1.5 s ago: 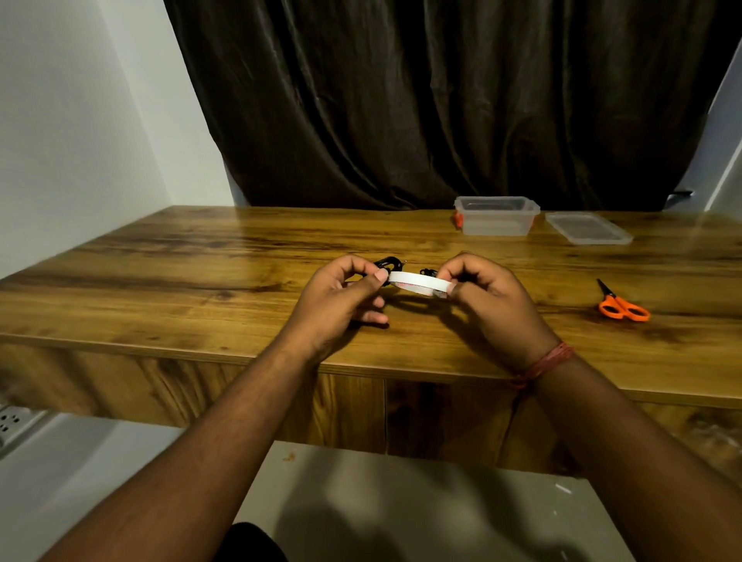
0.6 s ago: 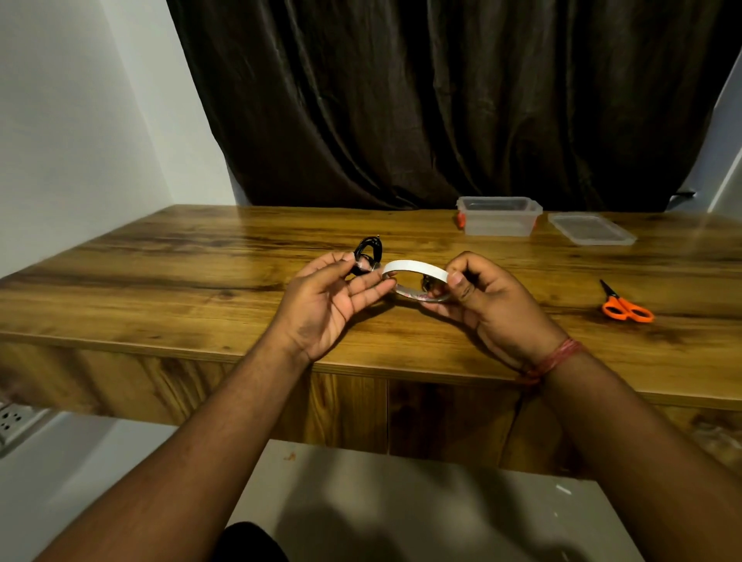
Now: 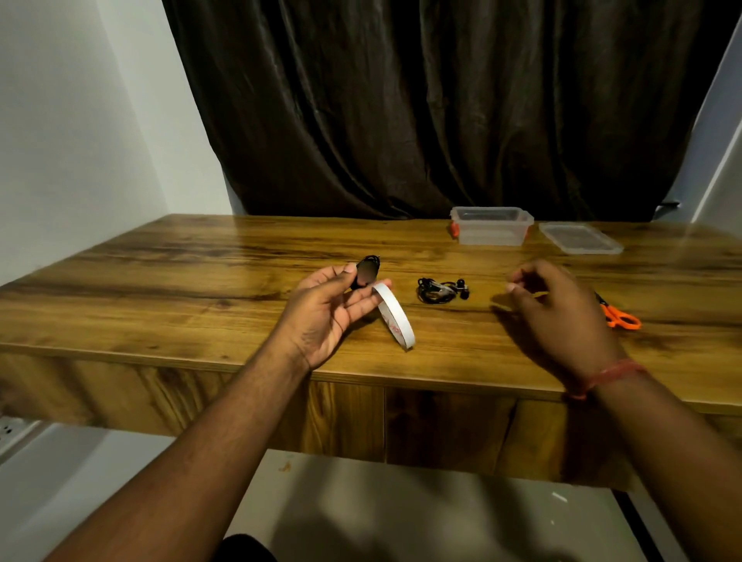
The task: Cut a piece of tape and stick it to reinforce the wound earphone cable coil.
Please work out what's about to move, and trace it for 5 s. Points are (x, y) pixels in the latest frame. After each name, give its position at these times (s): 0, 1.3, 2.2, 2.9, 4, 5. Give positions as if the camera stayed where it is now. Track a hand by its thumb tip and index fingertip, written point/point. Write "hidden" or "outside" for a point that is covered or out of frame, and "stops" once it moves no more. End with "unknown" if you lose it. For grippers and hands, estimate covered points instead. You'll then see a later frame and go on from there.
white tape roll: (394, 315) (392, 314) (391, 314) (409, 294) (397, 278) (401, 276)
orange-handled scissors: (616, 315) (528, 335) (480, 324) (457, 249) (390, 300) (386, 300)
right hand: (510, 287)/(506, 281) (528, 337)/(545, 336) (495, 335)/(492, 325) (437, 274)/(436, 271) (391, 312)/(375, 337) (390, 294)/(373, 336)

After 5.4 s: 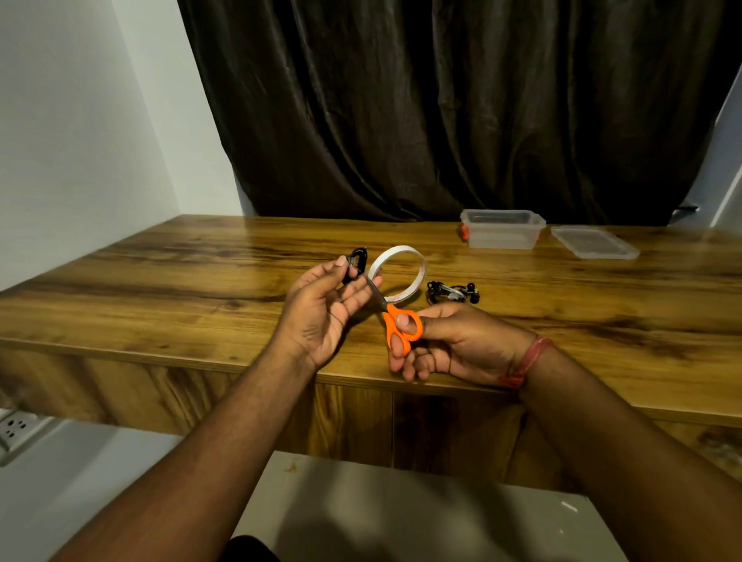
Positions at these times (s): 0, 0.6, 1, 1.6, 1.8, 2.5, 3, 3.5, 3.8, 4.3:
white tape roll: (397, 273) (404, 279) (406, 283) (429, 314) (461, 314) (533, 309) stops
orange-handled scissors: (394, 317) (602, 314) (594, 318) (604, 318) stops
coiled black cable: (355, 263) (363, 265) (366, 269) (392, 282) (382, 284) (391, 295) (399, 302) (387, 304) (394, 299) (405, 305)
left hand: (348, 265)/(354, 269) (355, 268)/(360, 269) (358, 269)/(364, 271) (382, 287)/(385, 289) (374, 281)/(380, 290) (383, 286)/(386, 292) (386, 291)/(387, 298) (386, 288)/(388, 295) (387, 286)/(389, 292) (394, 289)/(405, 306)
right hand: (396, 323)/(394, 352) (599, 328)/(630, 337) (594, 316)/(621, 327) (436, 305)/(430, 297) (465, 337)/(475, 335) (520, 322)/(529, 314) (381, 309)/(386, 281) (394, 296)/(398, 298) (408, 284)/(407, 290) (417, 280)/(418, 291)

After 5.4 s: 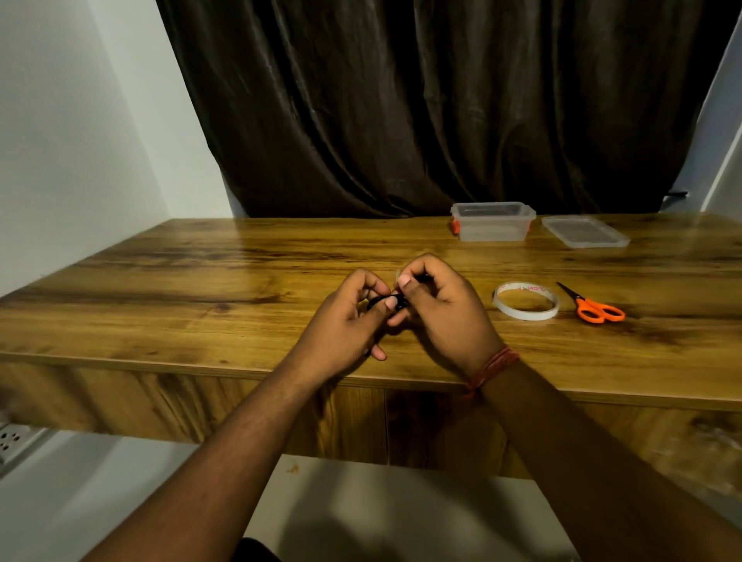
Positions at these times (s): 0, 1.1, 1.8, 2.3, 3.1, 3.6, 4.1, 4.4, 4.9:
left hand: (392, 300)/(389, 294) (370, 286)/(365, 289) (392, 306)/(387, 309) (387, 303)/(382, 306) (379, 296)/(376, 303) (380, 290)/(375, 294) (381, 290)/(383, 287) (380, 291)/(380, 291) (382, 293)/(381, 295)
right hand: (402, 276)/(399, 286) (423, 268)/(413, 264) (403, 286)/(391, 283) (400, 294)/(390, 290) (381, 309)/(377, 291) (386, 300)/(383, 291) (388, 296)/(386, 286) (386, 307)/(384, 282) (382, 311)/(385, 283)

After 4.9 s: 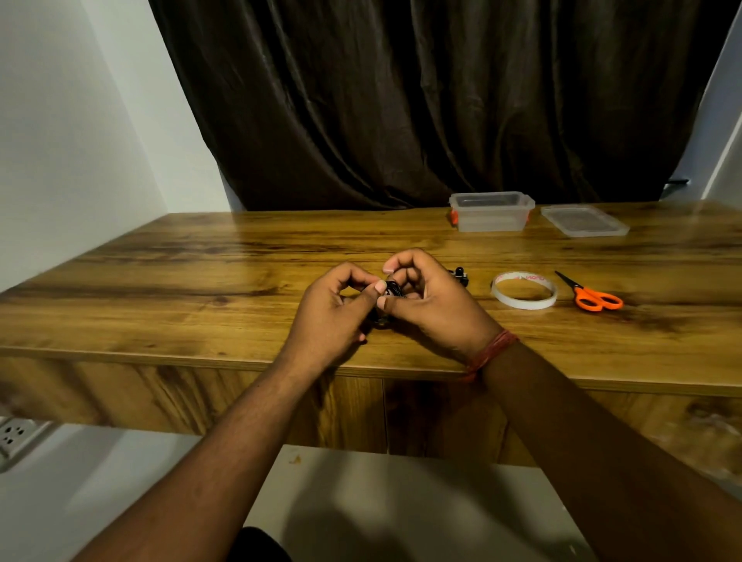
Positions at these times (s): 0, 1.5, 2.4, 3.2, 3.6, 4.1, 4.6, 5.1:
coiled black cable: (386, 301) (393, 299) (395, 308) (400, 312) (398, 312) (397, 307) stops
left hand: (379, 283)/(378, 285) (384, 288)/(392, 273) (389, 290)/(388, 298) (398, 305)/(389, 298) (397, 302)/(394, 298) (400, 301)/(397, 307) (391, 293)/(392, 286) (385, 290)/(385, 287)
right hand: (379, 301)/(382, 273) (394, 289)/(398, 263) (395, 295)/(395, 283) (401, 298)/(394, 291) (401, 299)/(395, 292) (398, 290)/(396, 286) stops

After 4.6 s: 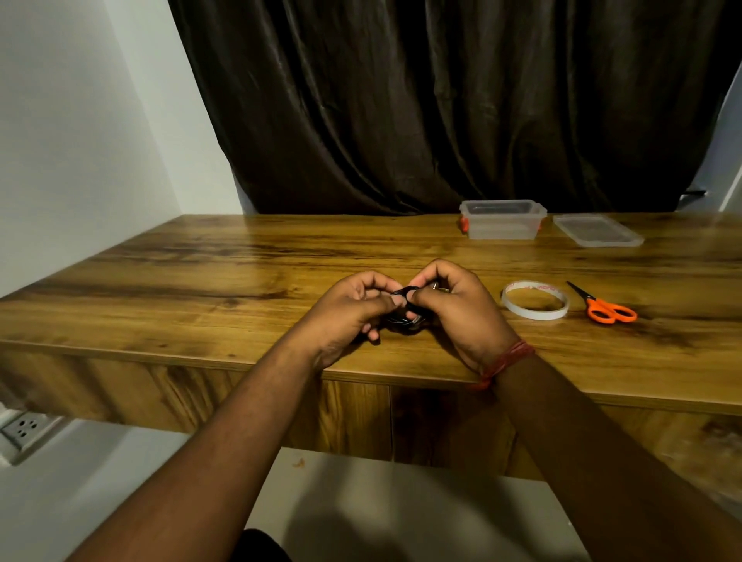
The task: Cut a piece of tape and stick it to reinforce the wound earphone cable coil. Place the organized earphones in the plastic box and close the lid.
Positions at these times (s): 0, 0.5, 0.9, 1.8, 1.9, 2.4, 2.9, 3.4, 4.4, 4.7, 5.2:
coiled black cable: (406, 311) (403, 311) (393, 308) (376, 292) (377, 291) (379, 286) (376, 287) (384, 287) stops
left hand: (400, 300)/(401, 293) (394, 296)/(394, 294) (389, 290)/(388, 288) (360, 275)/(365, 269) (361, 277)/(367, 271) (365, 281)/(373, 273) (370, 280)/(375, 274) (391, 277)/(370, 256) (391, 257)/(368, 215) (385, 220)/(366, 190) (367, 258)/(358, 257)
right hand: (408, 295)/(411, 289) (406, 297)/(407, 290) (401, 291)/(398, 283) (389, 294)/(386, 283) (390, 292)/(387, 284) (394, 288)/(387, 277) (394, 294)/(387, 273) (401, 311)/(395, 280) (468, 268)/(485, 213) (458, 224)/(473, 193) (433, 247)/(442, 234)

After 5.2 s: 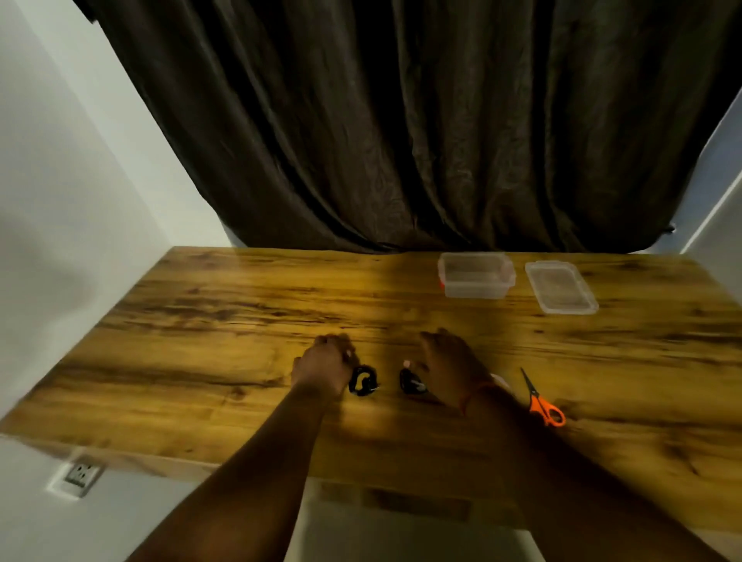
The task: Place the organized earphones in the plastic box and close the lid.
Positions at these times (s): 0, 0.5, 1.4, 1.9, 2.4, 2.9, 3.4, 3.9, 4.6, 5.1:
coiled black cable: (363, 380) (362, 381) (437, 284) (464, 262) (460, 278) (457, 277) (459, 272) (459, 272) (459, 272) hidden
coiled black earphones with earbuds: (414, 380) (414, 380) (414, 380) (414, 380) (414, 380) (414, 380) (414, 380) (419, 381) (447, 321) (470, 271)
left hand: (350, 357)/(343, 348) (354, 372)/(351, 381) (430, 286)/(430, 278) (451, 268)/(458, 264) (434, 262)/(434, 266) (407, 290)/(415, 289) (390, 341)/(393, 348) (394, 374)/(410, 371) (438, 310)/(437, 314) (462, 261)/(458, 263)
right hand: (405, 359)/(415, 332) (372, 373)/(370, 367) (455, 281)/(446, 282) (476, 264)/(468, 259) (469, 272)/(468, 273) (469, 277)/(463, 276) (437, 330)/(436, 331) (421, 376)/(414, 369) (444, 309)/(451, 306) (478, 266)/(481, 263)

